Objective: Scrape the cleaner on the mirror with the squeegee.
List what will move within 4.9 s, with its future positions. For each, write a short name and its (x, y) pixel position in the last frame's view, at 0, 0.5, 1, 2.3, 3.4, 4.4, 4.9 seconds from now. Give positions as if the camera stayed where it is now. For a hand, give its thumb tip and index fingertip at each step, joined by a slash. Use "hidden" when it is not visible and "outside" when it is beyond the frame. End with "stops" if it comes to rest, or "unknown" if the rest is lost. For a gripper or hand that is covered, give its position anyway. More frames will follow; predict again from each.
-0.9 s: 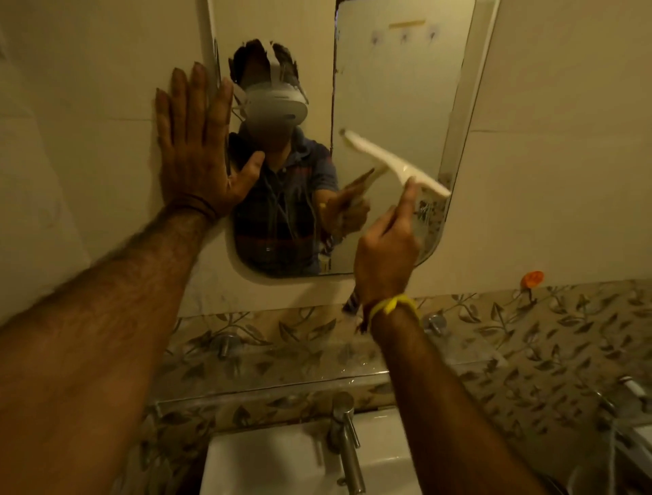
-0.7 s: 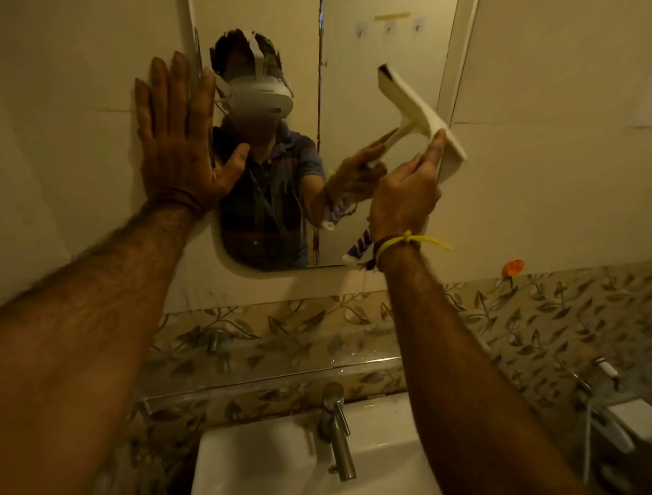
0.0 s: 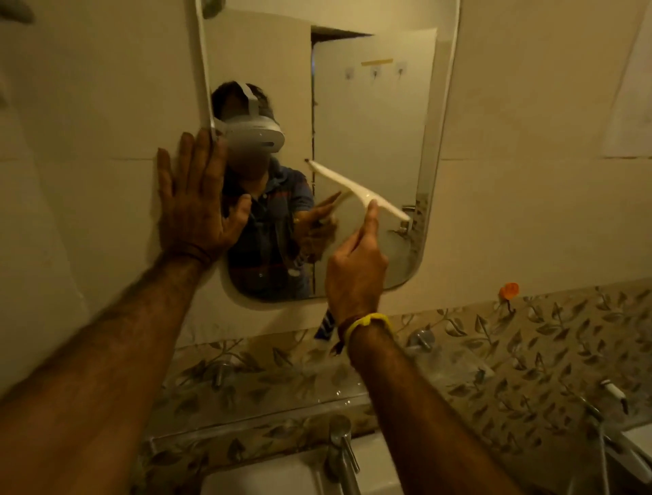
white squeegee with blue blade: (367, 200) (278, 168) (276, 188) (420, 199) (325, 255) (320, 289) (360, 287)
left hand: (245, 192)/(214, 140) (237, 187)/(195, 137) (237, 190)/(202, 137) (272, 202)/(228, 151) (244, 206)/(213, 157) (247, 236)/(216, 195) (267, 233)/(217, 199)
right hand: (357, 229)/(382, 197) (287, 216)/(290, 169) (292, 243)/(287, 196) (408, 230)/(429, 200) (316, 293)/(340, 254) (363, 341)/(329, 292) (398, 326)/(367, 286)

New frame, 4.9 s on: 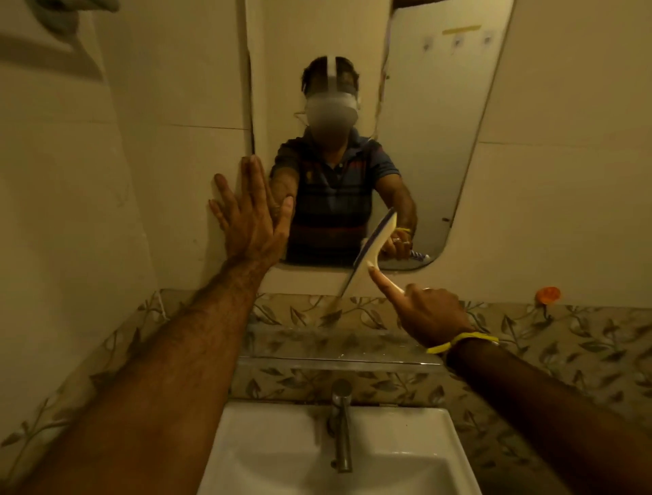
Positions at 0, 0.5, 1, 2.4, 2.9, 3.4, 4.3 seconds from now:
white squeegee with blue blade: (370, 262) (467, 218) outside (395, 86) (352, 41) (281, 45) (293, 237)
left hand: (288, 200)/(248, 165) (310, 186)/(265, 144) (305, 65)/(249, 1) (262, 108)/(229, 53) (238, 59)/(205, 4) (201, 22)/outside (226, 132)/(215, 95)
right hand: (404, 305)/(375, 261) (476, 252)/(482, 209) outside (387, 111)/(398, 82) (332, 68)/(367, 32) (267, 85)/(292, 45) (290, 283)/(296, 237)

